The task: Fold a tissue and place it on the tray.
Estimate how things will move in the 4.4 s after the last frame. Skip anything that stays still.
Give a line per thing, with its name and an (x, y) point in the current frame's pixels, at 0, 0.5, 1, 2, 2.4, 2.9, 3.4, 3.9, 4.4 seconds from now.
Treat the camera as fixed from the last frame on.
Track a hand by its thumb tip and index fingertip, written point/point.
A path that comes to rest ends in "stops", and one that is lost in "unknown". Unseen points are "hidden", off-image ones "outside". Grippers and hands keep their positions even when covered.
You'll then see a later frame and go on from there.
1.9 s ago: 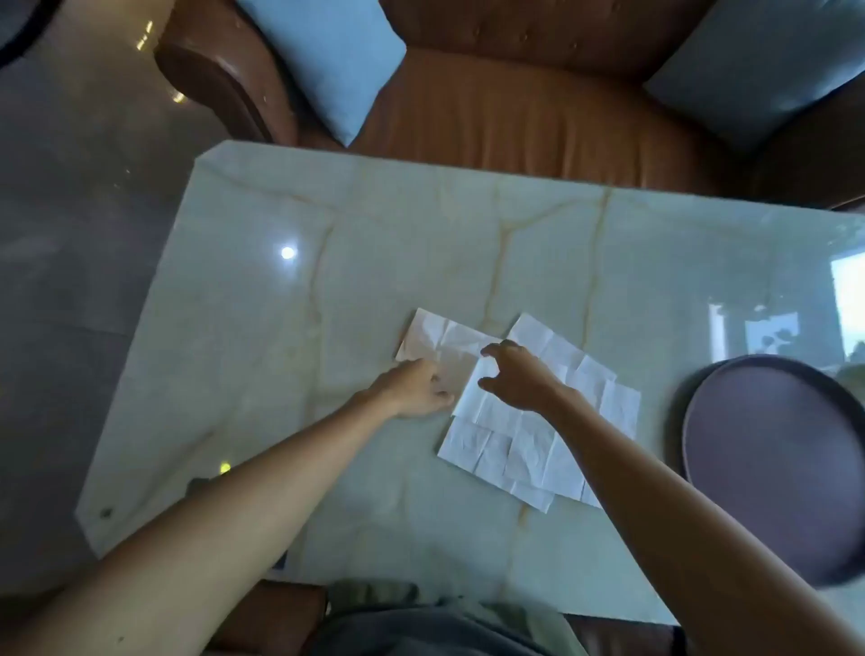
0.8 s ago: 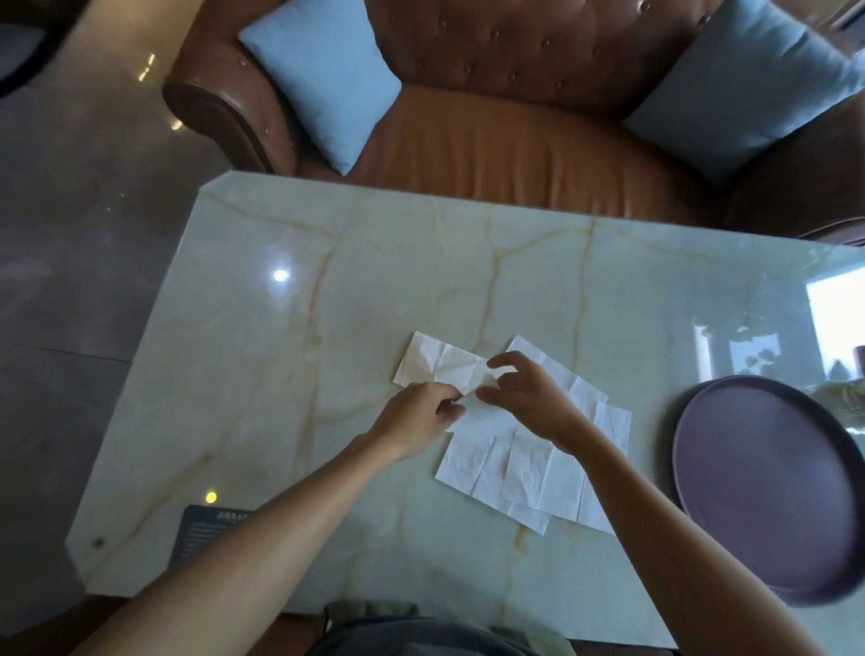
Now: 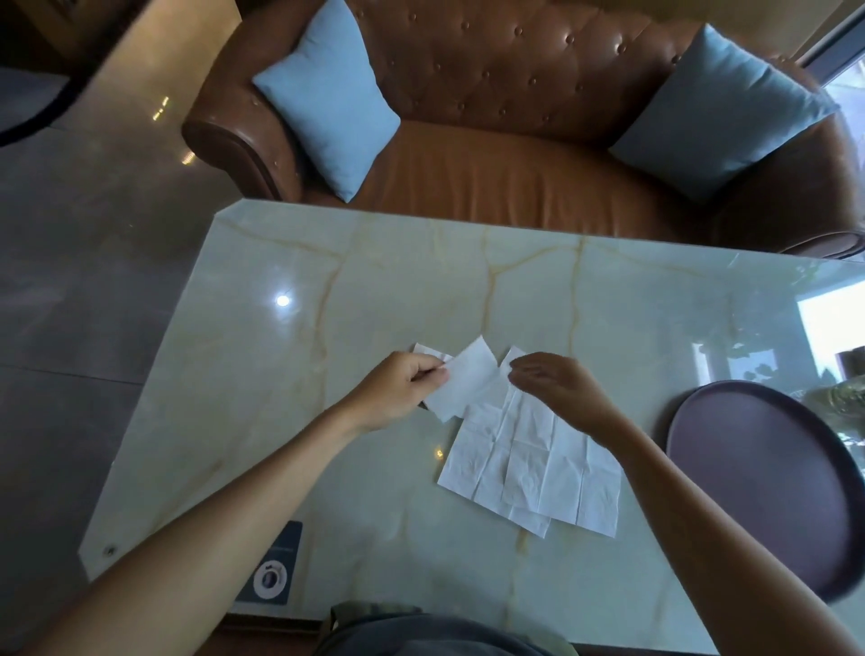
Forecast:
white paper tissue: (462, 377) (473, 389) (462, 379) (471, 407) (525, 415) (694, 443) (738, 488) (730, 498) (750, 501)
left hand: (448, 371)/(433, 398) (459, 383)/(463, 377) (432, 357)/(464, 361) (464, 382)/(463, 396) (532, 391)/(529, 399) (718, 433)/(703, 409) (738, 477)/(746, 473) (737, 482)/(724, 470) (687, 432)/(675, 423)
right hand: (510, 377)/(510, 371) (491, 386)/(478, 377) (498, 378)/(496, 382) (480, 389)/(480, 398) (594, 424)/(589, 426) (734, 464)/(723, 452) (783, 508)/(773, 516) (789, 517)/(794, 530) (746, 454)/(753, 460)

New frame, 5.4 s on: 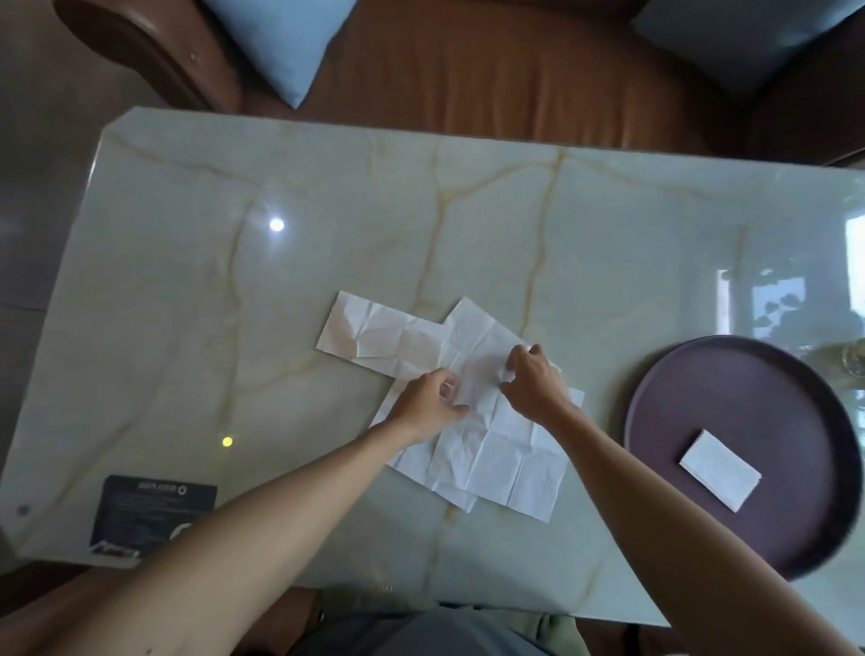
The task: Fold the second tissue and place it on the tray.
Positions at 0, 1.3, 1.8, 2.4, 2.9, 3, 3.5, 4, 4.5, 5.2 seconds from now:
white paper tissue: (503, 436) (502, 428) (479, 399) (399, 394) (364, 390) (375, 400) (399, 397) (397, 393) (494, 387) (537, 403)
left hand: (470, 410)/(456, 386) (476, 399)/(451, 349) (437, 384)/(440, 374) (408, 389)/(414, 382) (352, 400)/(362, 364) (366, 406)/(377, 373) (331, 386)/(293, 402) (358, 416)/(374, 387) (457, 386)/(474, 396) (539, 375)/(507, 388)
right hand: (507, 384)/(513, 371) (559, 425)/(581, 403) (544, 409)/(542, 399) (433, 400)/(428, 332) (397, 378)/(398, 381) (388, 381)/(390, 383) (441, 381)/(448, 387) (455, 377)/(458, 387) (514, 374)/(515, 354) (564, 374)/(561, 387)

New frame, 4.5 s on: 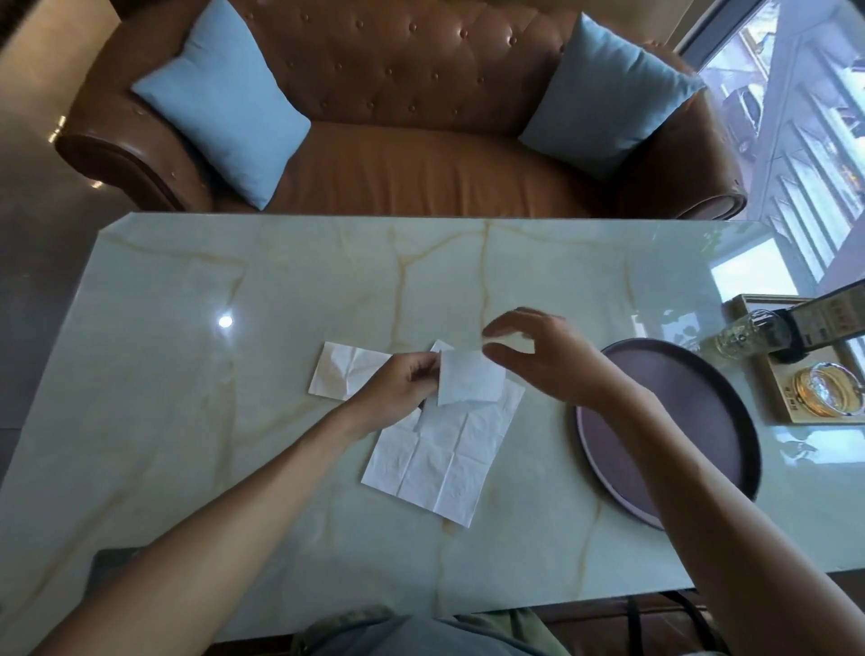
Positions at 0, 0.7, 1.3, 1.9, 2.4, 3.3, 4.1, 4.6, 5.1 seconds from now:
white paper tissue: (470, 377) (507, 379) (521, 370) (521, 382) (536, 388) (573, 403) (672, 438) (667, 440) (660, 442)
left hand: (443, 376)/(457, 384) (502, 347)/(480, 369) (511, 330)/(497, 353) (514, 414)/(513, 362) (525, 387)/(523, 386) (564, 375)/(562, 392) (641, 422)/(641, 419) (642, 420)/(640, 419) (633, 417)/(627, 418)
right hand: (484, 349)/(482, 340) (518, 350)/(518, 362) (566, 343)/(527, 357) (551, 369)/(540, 351) (550, 399)/(549, 371) (628, 405)/(631, 425) (688, 443)/(679, 439) (690, 456)/(682, 465) (686, 460)/(687, 474)

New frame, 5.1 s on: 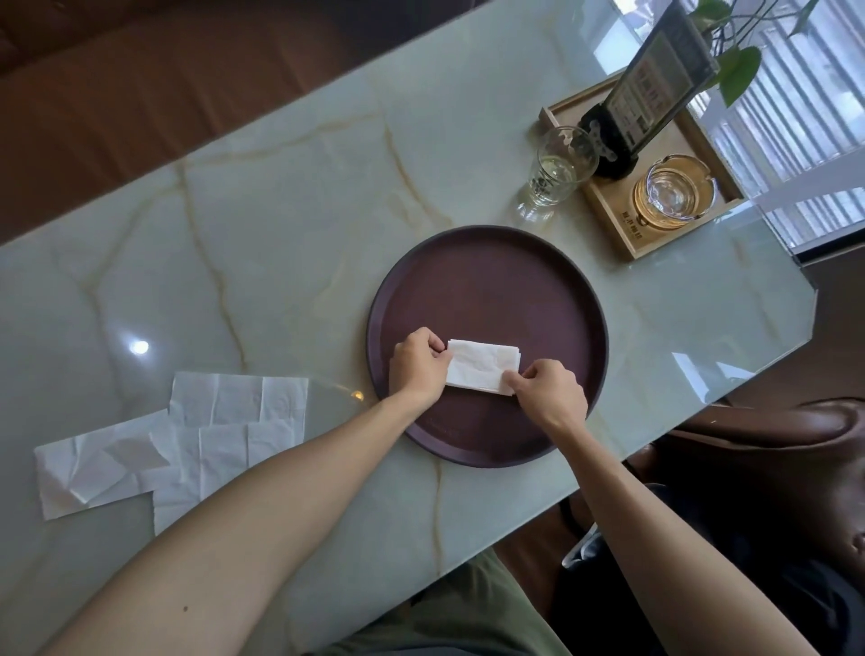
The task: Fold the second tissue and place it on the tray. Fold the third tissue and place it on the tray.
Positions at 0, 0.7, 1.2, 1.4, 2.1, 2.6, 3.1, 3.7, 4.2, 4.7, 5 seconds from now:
white paper tissue: (481, 367) (456, 384) stops
white paper tissue: (216, 457) (216, 457) (216, 457) (216, 457) (216, 523) (179, 494) (123, 525) (27, 516) (49, 526) (52, 521) (10, 504)
left hand: (446, 350)/(440, 353) (266, 420)/(247, 404) (181, 527)/(154, 508) (185, 537)/(159, 522) (151, 533)/(134, 544) (125, 513)/(143, 508) (26, 549)/(79, 514) outside outside outside outside/(9, 487)
right hand: (514, 375)/(521, 389) (298, 405)/(311, 370) (231, 471)/(237, 419) (244, 469)/(254, 431) (239, 461)/(250, 455) (207, 466)/(216, 463) (209, 502)/(198, 480) outside/(1, 489) (5, 488)/(43, 485) (57, 457)/(87, 458) outside/(1, 503)

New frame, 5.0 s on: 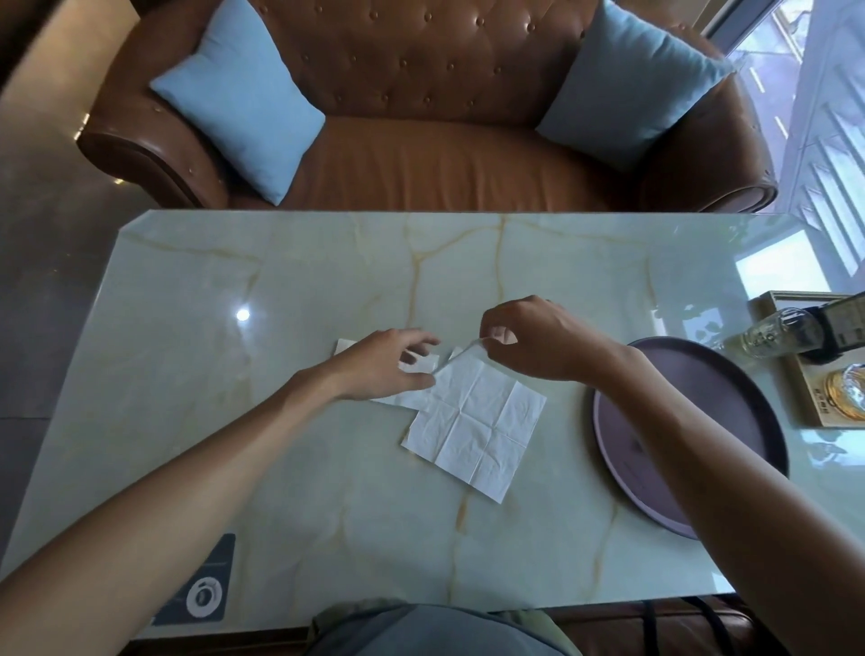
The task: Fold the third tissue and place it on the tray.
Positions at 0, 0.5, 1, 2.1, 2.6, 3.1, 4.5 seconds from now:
white paper tissue: (462, 353) (504, 342) (477, 360) (480, 368) (483, 354) (493, 375) (492, 370)
left hand: (435, 377)/(440, 345) (475, 353)/(467, 370) (469, 339)/(453, 355) (470, 341)/(466, 346) (460, 305)/(464, 318) (478, 375)/(462, 322) (468, 381)/(473, 381)
right hand: (490, 339)/(489, 348) (509, 312)/(509, 311) (502, 360)/(503, 326) (489, 340)/(490, 345) (533, 324)/(524, 335) (515, 347)/(522, 335) (513, 392)/(524, 348)

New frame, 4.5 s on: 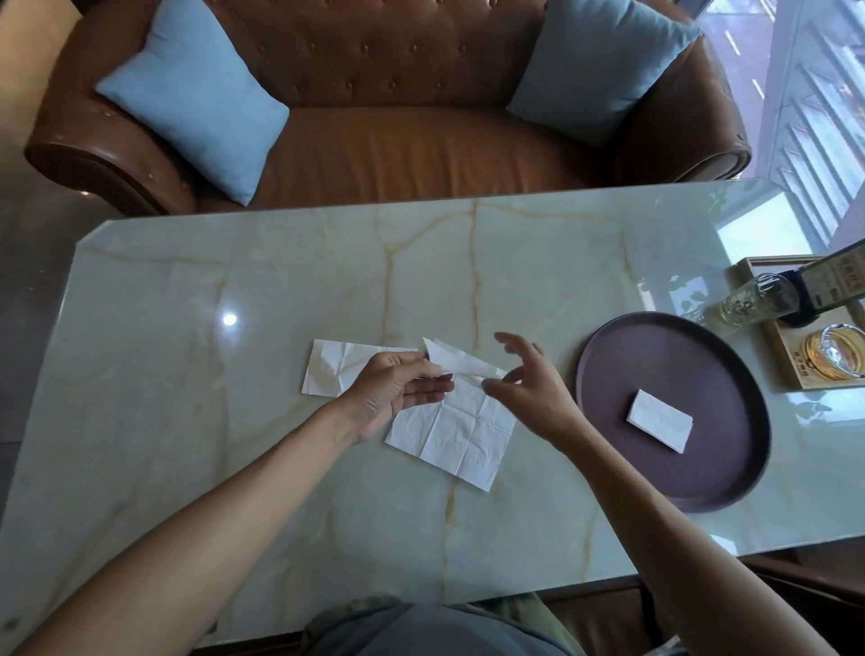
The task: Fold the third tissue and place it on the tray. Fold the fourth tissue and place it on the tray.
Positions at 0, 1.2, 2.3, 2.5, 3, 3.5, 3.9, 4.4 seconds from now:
white paper tissue: (461, 363) (605, 396) (678, 413) (678, 413) (676, 414) (661, 412) stops
left hand: (440, 375)/(446, 374) (573, 379)/(562, 390) (640, 398)/(643, 394) (641, 396)/(639, 395) (639, 398)/(624, 395) (574, 380)/(562, 372) (478, 408)/(455, 394) (443, 443)/(426, 420)
right hand: (488, 382)/(496, 337) (645, 406)/(646, 412) (690, 431)/(681, 441) (695, 431)/(686, 437) (696, 438)/(693, 449) (655, 388)/(659, 393) (507, 385)/(513, 357) (496, 412)/(501, 407)

